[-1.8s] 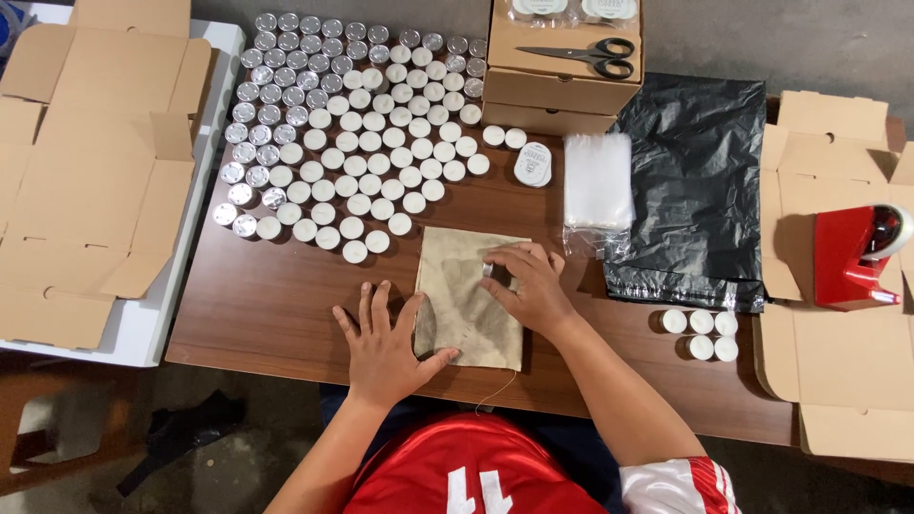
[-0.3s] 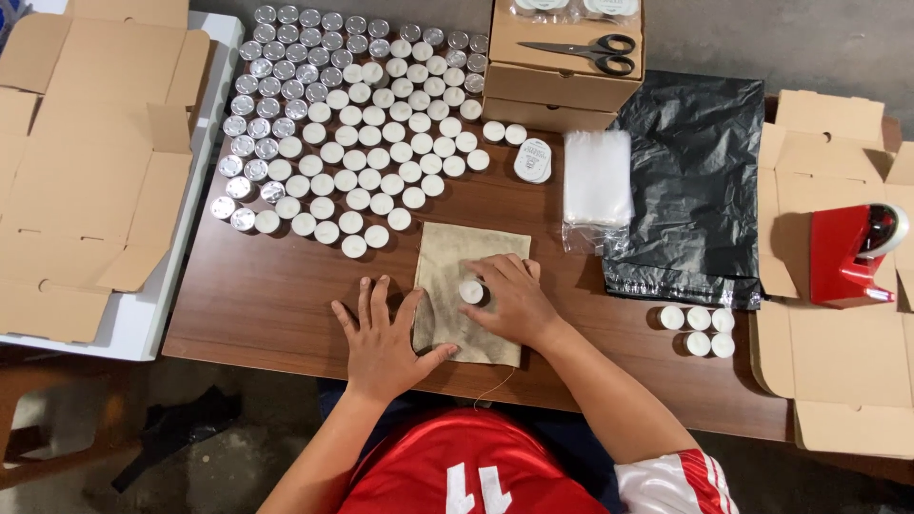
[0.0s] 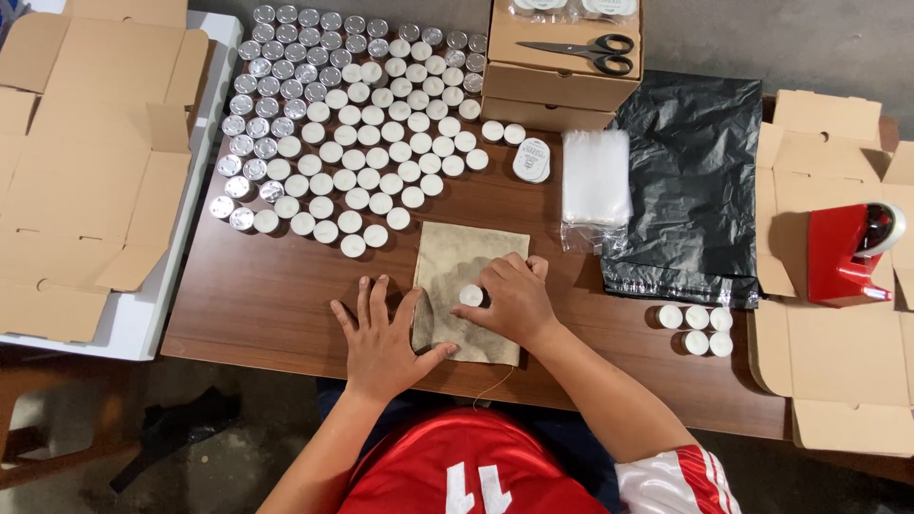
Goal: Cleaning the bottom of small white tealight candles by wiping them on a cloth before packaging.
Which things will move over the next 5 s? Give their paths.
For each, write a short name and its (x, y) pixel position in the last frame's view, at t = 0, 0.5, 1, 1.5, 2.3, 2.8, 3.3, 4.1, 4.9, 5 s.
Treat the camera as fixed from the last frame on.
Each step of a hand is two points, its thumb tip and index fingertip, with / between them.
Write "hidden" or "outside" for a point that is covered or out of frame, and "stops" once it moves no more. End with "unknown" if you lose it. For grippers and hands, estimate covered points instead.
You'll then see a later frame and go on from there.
small white tealight candle: (470, 296) (470, 294) (469, 298) (464, 314) (464, 299) (458, 311) (472, 279) (478, 298) (483, 290) (494, 270)
right hand: (452, 307)/(482, 289) (459, 310)/(469, 285) (460, 314)/(466, 291) (455, 333)/(459, 304) (451, 317)/(457, 283) (449, 326)/(450, 301) (461, 295)/(471, 263) (472, 313)/(470, 286) (473, 303)/(474, 275) (485, 283)/(488, 259)

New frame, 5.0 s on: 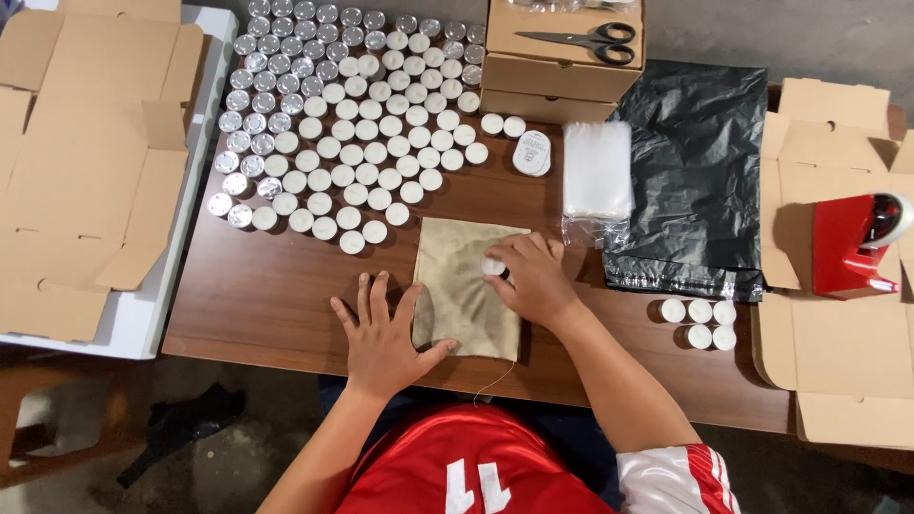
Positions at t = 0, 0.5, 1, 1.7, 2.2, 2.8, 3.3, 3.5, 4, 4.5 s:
small white tealight candle: (494, 266) (495, 262) (473, 276) (482, 272) (477, 282) (471, 289) (487, 272) (488, 269) (471, 285) (490, 262)
right hand: (486, 279)/(488, 255) (493, 273)/(486, 252) (465, 288)/(472, 263) (479, 281)/(476, 261) (473, 289)/(469, 273) (472, 300)/(460, 278) (475, 279)/(477, 259) (477, 277)/(483, 257) (467, 300)/(467, 275) (490, 272)/(484, 249)

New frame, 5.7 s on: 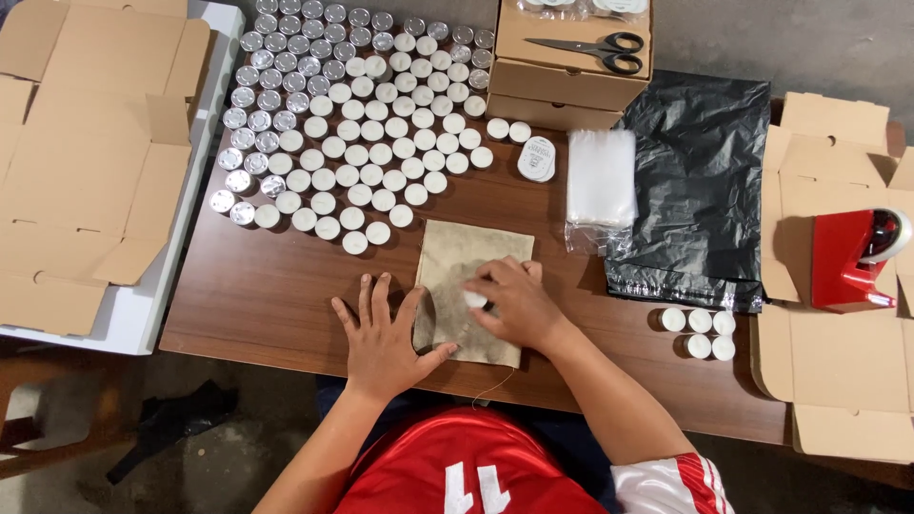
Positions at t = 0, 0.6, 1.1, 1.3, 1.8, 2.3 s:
small white tealight candle: (476, 298) (469, 309) (499, 257) (492, 270) (474, 306) (482, 300)
right hand: (469, 308)/(464, 290) (462, 322)/(454, 299) (499, 268)/(492, 249) (482, 304)/(458, 287) (478, 317)/(462, 300) (471, 314)/(474, 291)

